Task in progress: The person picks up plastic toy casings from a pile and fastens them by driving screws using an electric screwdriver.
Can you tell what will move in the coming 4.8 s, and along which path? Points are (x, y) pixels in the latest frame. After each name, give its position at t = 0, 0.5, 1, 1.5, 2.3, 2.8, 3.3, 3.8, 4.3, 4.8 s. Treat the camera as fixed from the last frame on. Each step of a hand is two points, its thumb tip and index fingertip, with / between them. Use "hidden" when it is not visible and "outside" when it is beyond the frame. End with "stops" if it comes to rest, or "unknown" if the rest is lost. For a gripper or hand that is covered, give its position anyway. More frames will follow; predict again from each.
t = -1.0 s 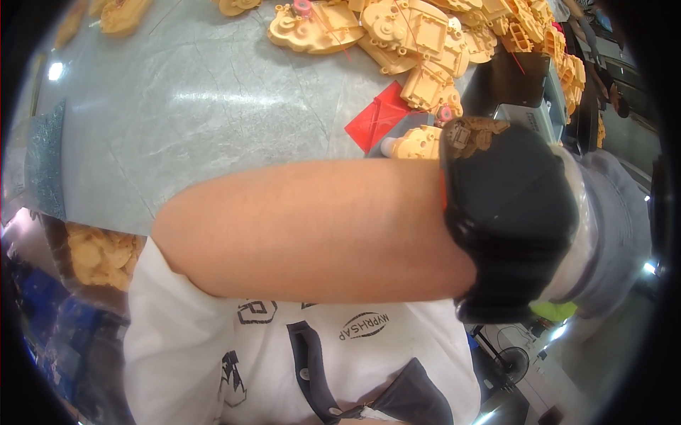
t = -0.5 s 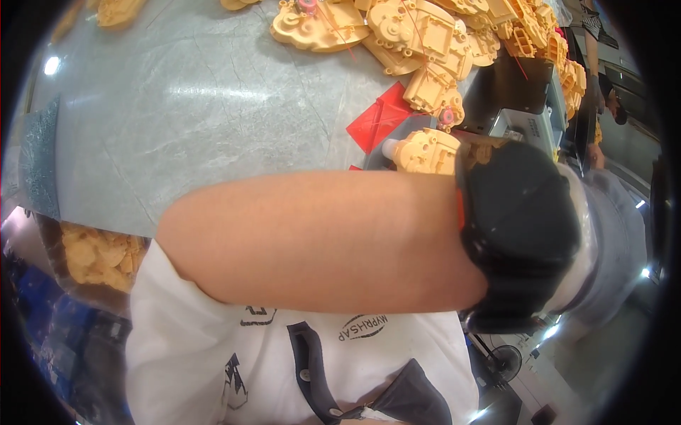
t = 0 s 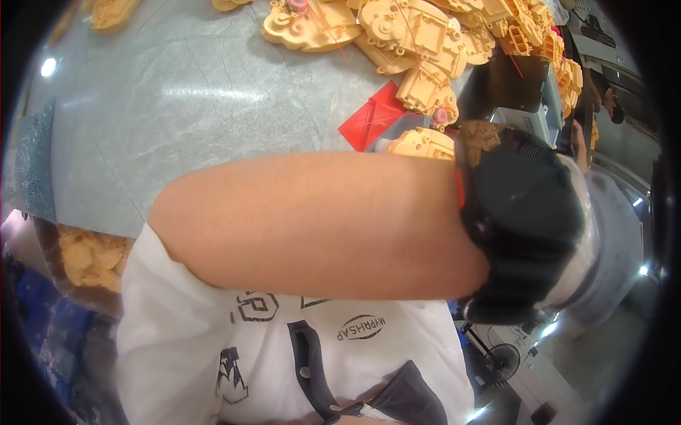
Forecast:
black electric screwdriver: hidden (561, 252) (556, 224) (559, 200) (558, 189) (560, 178) (544, 197) (520, 257) (516, 202) (519, 210)
yellow plastic toy casing: (422, 146) (422, 146) (422, 146) (422, 146) (422, 146) (422, 146) (429, 154) (61, 206) hidden hidden
left hand: (554, 273)/(553, 212) (441, 125)/(450, 82) (373, 146)/(381, 118) (366, 156)/(376, 128) (360, 149)/(370, 124) (356, 149)/(365, 123) (395, 173)/(407, 131) (63, 223)/(46, 216) (87, 165)/(76, 157) (159, 130)/(124, 96)
right hand: (516, 293)/(541, 242) (577, 289)/(591, 231) (570, 242)/(569, 193) (564, 242)/(567, 148) (559, 217)/(552, 138) (549, 185)/(543, 123) (563, 229)/(558, 164) (544, 287)/(549, 248) (549, 217)/(540, 180) (546, 228)/(536, 190)

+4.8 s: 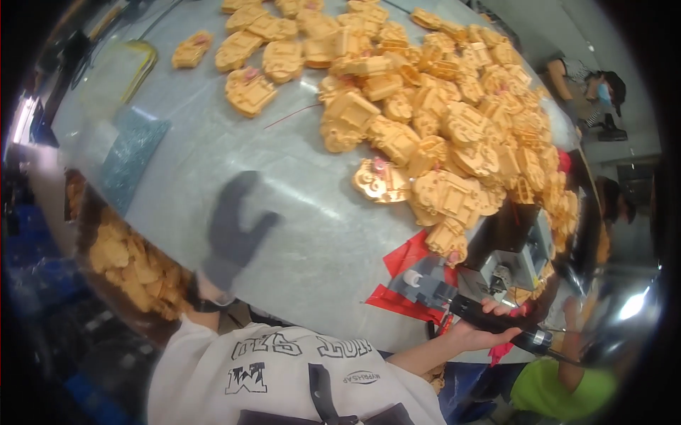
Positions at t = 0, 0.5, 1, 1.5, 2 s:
black electric screwdriver: (500, 324) (480, 362) (483, 352) (546, 305) (505, 350)
yellow plastic toy casing: (382, 181) (410, 265) (439, 288) stops
left hand: (272, 216)/(255, 178) (401, 278)/(414, 243) (430, 280)/(441, 266) (414, 283)/(425, 272) (407, 284)/(420, 269)
right hand: (520, 335)/(517, 309) (500, 373)/(504, 354) (496, 359)/(499, 339) (556, 314)/(559, 294) (502, 385)/(525, 328)

